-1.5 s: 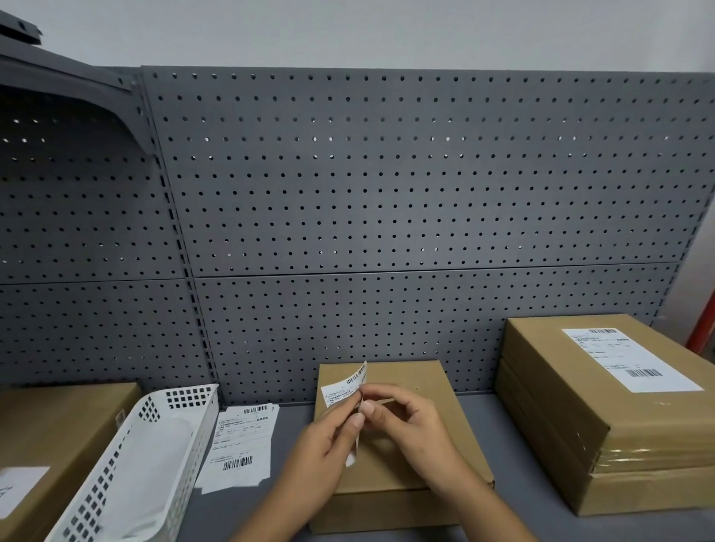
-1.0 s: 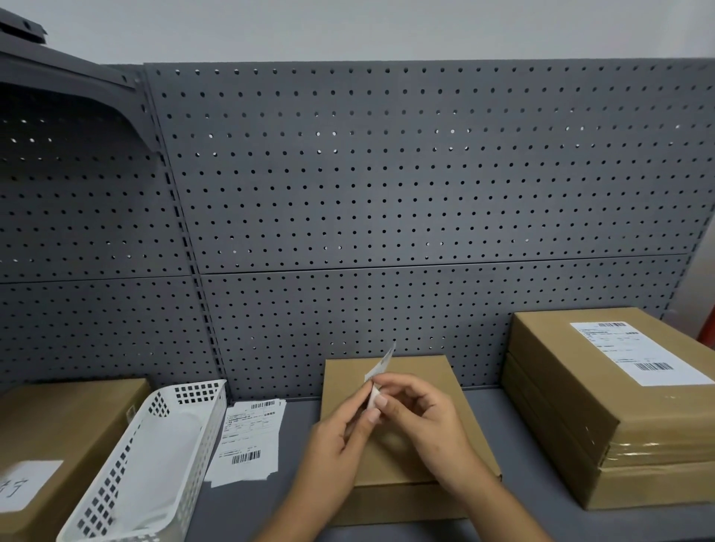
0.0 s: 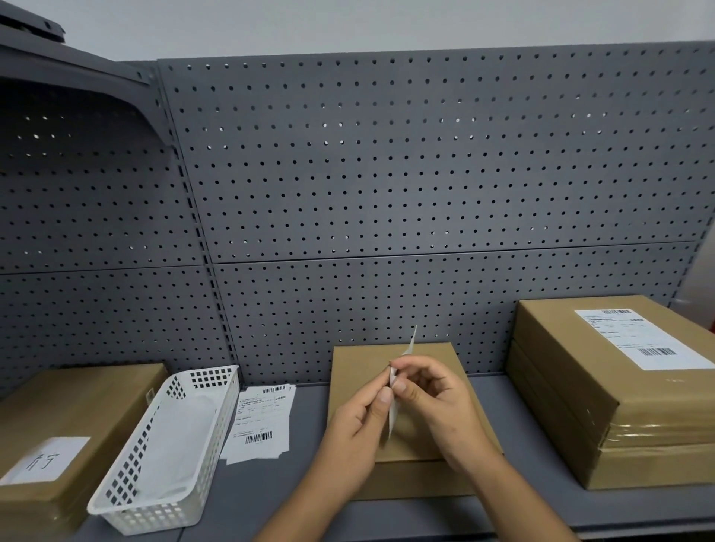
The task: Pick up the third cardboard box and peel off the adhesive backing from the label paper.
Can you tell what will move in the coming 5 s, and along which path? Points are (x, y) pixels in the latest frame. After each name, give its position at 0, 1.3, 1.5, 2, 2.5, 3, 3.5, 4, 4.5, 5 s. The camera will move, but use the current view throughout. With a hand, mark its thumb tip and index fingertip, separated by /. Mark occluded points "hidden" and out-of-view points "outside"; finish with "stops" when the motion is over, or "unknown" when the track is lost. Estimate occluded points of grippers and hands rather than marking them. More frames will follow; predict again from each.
printed shipping label: (400, 380) (404, 383) (406, 380) (404, 370) (416, 414) (390, 420) (391, 394) (393, 409) (395, 402) (382, 357)
translucent label backing paper: hidden hidden hidden (390, 400) (410, 428) (384, 432) (387, 406) (390, 423) (392, 415) (374, 395)
left hand: (386, 391)/(393, 364) (395, 390)/(408, 363) (393, 388)/(404, 360) (376, 369)/(403, 361) (379, 373)/(393, 369) (379, 365)/(359, 360) (376, 356)/(384, 365) (380, 362)/(386, 370) (375, 362)/(381, 374) (347, 372)/(342, 383)
right hand: (394, 384)/(392, 368) (402, 382)/(399, 368) (399, 380)/(398, 367) (395, 373)/(385, 353) (389, 370)/(385, 373) (382, 365)/(387, 369) (382, 366)/(393, 368) (391, 369)/(401, 372) (383, 358)/(391, 364) (414, 341)/(414, 348)

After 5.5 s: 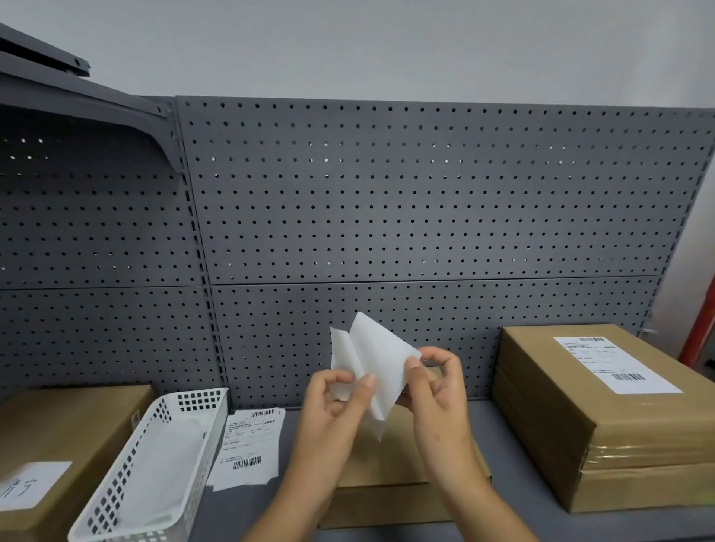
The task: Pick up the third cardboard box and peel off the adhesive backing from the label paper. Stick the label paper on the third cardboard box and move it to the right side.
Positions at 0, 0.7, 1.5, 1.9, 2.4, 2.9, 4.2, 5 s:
printed shipping label: (383, 360) (405, 365) (389, 379) (390, 378) (399, 362) (360, 382) (388, 384) (393, 404)
translucent label backing paper: (351, 367) (318, 397) (177, 460) (174, 457) (164, 462) stops
left hand: (377, 382)/(358, 381) (302, 393)/(302, 390) (166, 456)/(173, 427) (163, 467)/(172, 459) (264, 392)/(277, 384) (316, 359)/(350, 378) (369, 407)/(340, 347) (375, 425)/(365, 381)
right hand: (415, 360)/(415, 357) (454, 356)/(447, 353) (426, 367)/(412, 367) (426, 367)/(410, 368) (437, 357)/(422, 365) (396, 401)/(380, 395) (410, 407)/(414, 358) (418, 421)/(413, 379)

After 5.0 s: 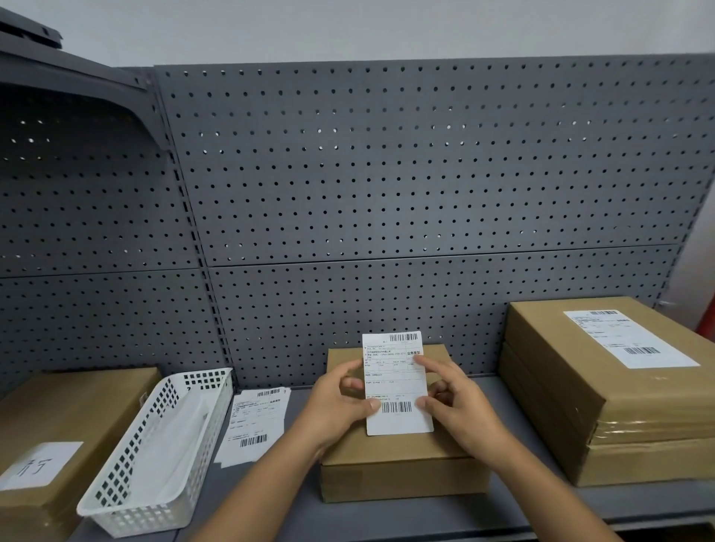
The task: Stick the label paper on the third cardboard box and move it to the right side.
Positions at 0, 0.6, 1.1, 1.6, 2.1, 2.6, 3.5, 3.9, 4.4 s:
printed shipping label: (395, 382) (393, 390) (392, 390) (393, 393) (392, 392) (389, 397) (392, 400) stops
left hand: (377, 403)/(367, 360) (377, 415)/(365, 359) (381, 410)/(356, 358) (380, 413)/(361, 357) (389, 392)/(364, 352) (372, 389)/(361, 360) (367, 370)/(361, 349) (379, 361)/(357, 362) (359, 352)/(353, 358)
right hand: (421, 399)/(415, 357) (414, 409)/(407, 385) (396, 420)/(409, 386) (408, 409)/(404, 364) (396, 390)/(407, 353) (407, 391)/(403, 353) (405, 369)/(413, 358) (387, 353)/(409, 359) (406, 350)/(414, 359)

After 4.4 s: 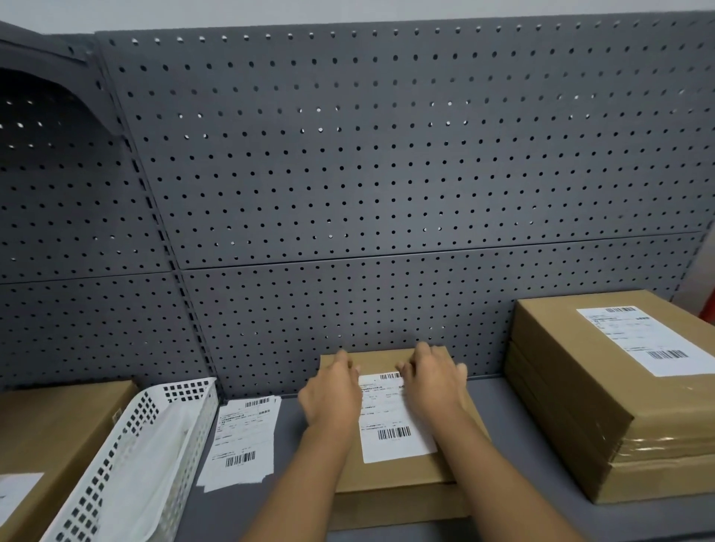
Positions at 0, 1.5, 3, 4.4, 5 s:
left hand: (353, 359)/(347, 364) (385, 411)/(383, 382) (384, 483)/(393, 448) (348, 464)/(307, 431) (335, 459)/(316, 420)
right hand: (405, 355)/(414, 364) (408, 408)/(384, 391) (440, 470)/(402, 445) (459, 434)/(456, 426) (461, 425)/(452, 418)

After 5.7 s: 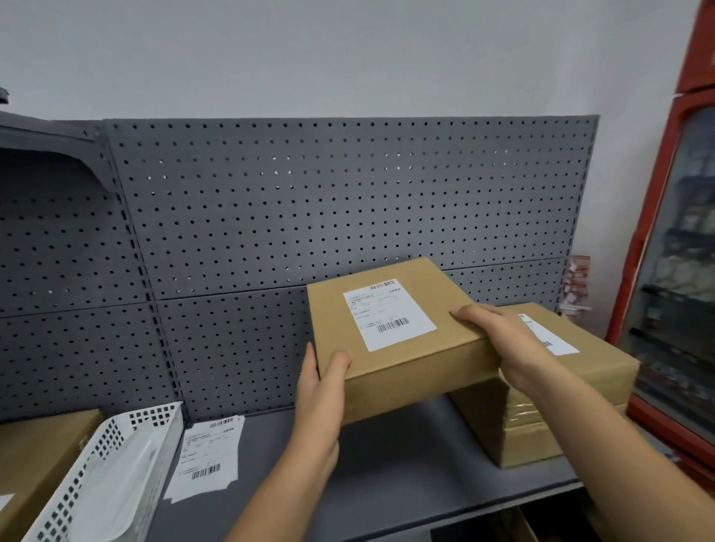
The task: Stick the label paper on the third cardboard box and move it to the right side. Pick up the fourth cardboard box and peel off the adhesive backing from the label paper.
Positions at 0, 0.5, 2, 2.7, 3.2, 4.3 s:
flat cardboard box: (397, 335) (500, 316) (543, 318) stops
printed shipping label: (388, 314) (492, 296) (539, 298) (534, 296) (534, 296) hidden
left hand: (350, 354)/(342, 334) (470, 327)/(430, 311) (519, 313)/(462, 312) (434, 334)/(418, 313) (362, 363)/(348, 336) (100, 461)/(97, 427)
right hand: (455, 307)/(450, 314) (554, 294)/(546, 305) (613, 297)/(606, 295) (532, 316)/(520, 298) (455, 336)/(448, 320) (240, 419)/(240, 391)

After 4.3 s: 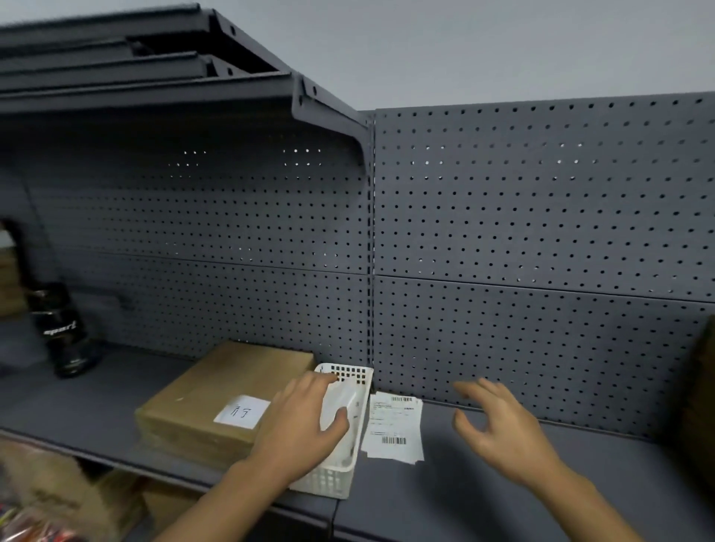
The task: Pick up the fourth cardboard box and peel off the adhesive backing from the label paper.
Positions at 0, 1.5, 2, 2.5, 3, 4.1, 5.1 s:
cardboard box with handwritten note: (223, 405) (236, 408) (221, 404) (245, 378) (350, 379) (567, 460) (564, 467)
left hand: (345, 404)/(338, 373) (184, 376)/(182, 395) (165, 372)/(165, 393) (179, 358)/(183, 378) (295, 358)/(295, 377) (517, 441)/(498, 450) (431, 449)/(412, 420)
right hand: (457, 409)/(453, 381) (238, 407)/(289, 376) (229, 411)/(252, 388) (262, 380)/(294, 340) (391, 388)/(417, 350) (643, 488)/(646, 442) (581, 463)/(568, 428)

